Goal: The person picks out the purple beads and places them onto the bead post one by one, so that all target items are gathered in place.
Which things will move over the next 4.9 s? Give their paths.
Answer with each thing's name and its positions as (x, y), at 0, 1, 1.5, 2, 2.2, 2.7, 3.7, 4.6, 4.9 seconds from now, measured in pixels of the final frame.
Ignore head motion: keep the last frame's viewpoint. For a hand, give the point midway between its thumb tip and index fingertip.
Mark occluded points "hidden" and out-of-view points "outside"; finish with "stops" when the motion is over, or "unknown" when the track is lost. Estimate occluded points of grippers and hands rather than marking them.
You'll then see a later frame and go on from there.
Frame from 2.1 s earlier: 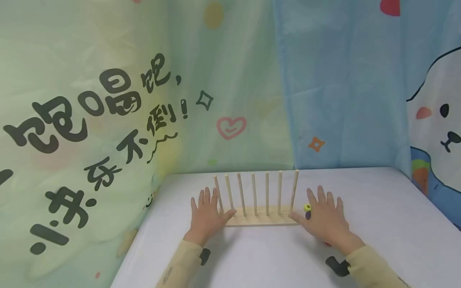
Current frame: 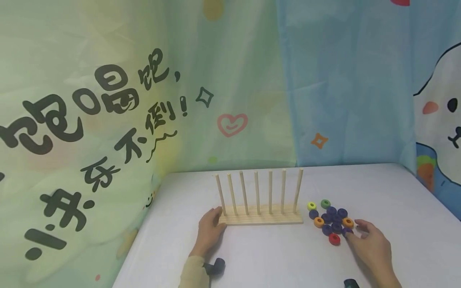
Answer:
purple bead: (347, 231) (350, 229) (345, 221) (333, 219) (324, 217) (302, 218) (275, 205) (256, 189) (251, 184)
right hand: (354, 224) (354, 226) (348, 217) (336, 215) (326, 215) (304, 215) (278, 203) (260, 189) (254, 183)

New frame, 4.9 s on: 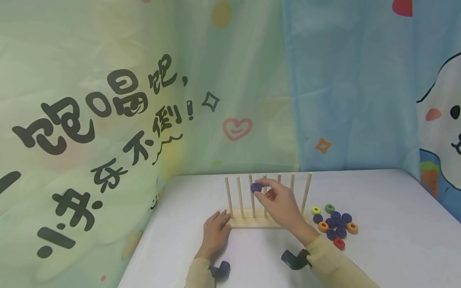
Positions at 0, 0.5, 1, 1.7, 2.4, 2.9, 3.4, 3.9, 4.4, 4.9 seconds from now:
purple bead: (256, 187) (245, 178) (236, 175) (228, 174) (227, 178) (232, 215) stops
right hand: (260, 186) (249, 177) (240, 174) (232, 173) (232, 177) (234, 177) (243, 179) (259, 191) (270, 206) (285, 214)

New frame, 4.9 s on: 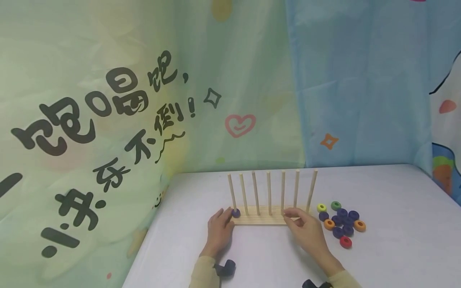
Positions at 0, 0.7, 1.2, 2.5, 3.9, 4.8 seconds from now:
right hand: (289, 212) (313, 217) (331, 216) (355, 225) stops

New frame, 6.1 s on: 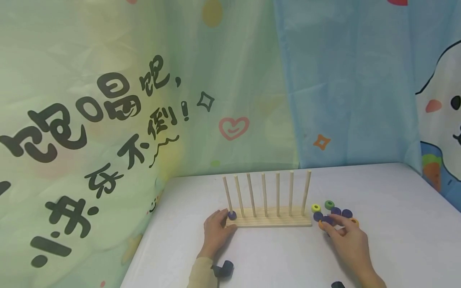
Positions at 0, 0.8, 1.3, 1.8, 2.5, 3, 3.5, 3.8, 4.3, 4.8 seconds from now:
purple bead: (328, 220) (304, 226) (292, 229) (279, 226) (267, 217) (262, 211) (257, 205) (254, 200) (249, 195) (242, 187)
right hand: (328, 217) (307, 222) (295, 225) (282, 222) (271, 213) (265, 209) (260, 203) (257, 199) (251, 195) (245, 186)

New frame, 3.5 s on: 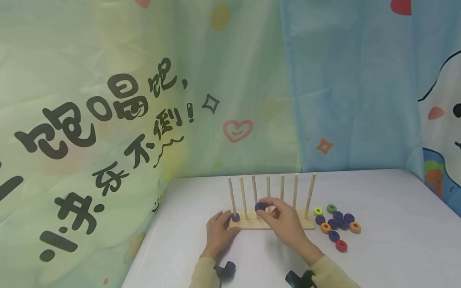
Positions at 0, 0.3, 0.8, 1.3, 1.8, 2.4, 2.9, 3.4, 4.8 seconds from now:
purple bead: (260, 207) (257, 202) (252, 197) (245, 189) (241, 177) (231, 174) (229, 175) (230, 178) (235, 213)
right hand: (264, 205) (260, 201) (255, 196) (249, 187) (245, 176) (236, 173) (234, 173) (234, 176) (237, 178)

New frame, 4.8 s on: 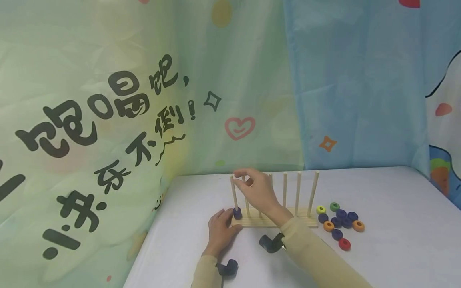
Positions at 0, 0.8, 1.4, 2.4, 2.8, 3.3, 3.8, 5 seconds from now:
right hand: (239, 176) (256, 195) (272, 212) (298, 220) (309, 220) (329, 216) (347, 217) (340, 231)

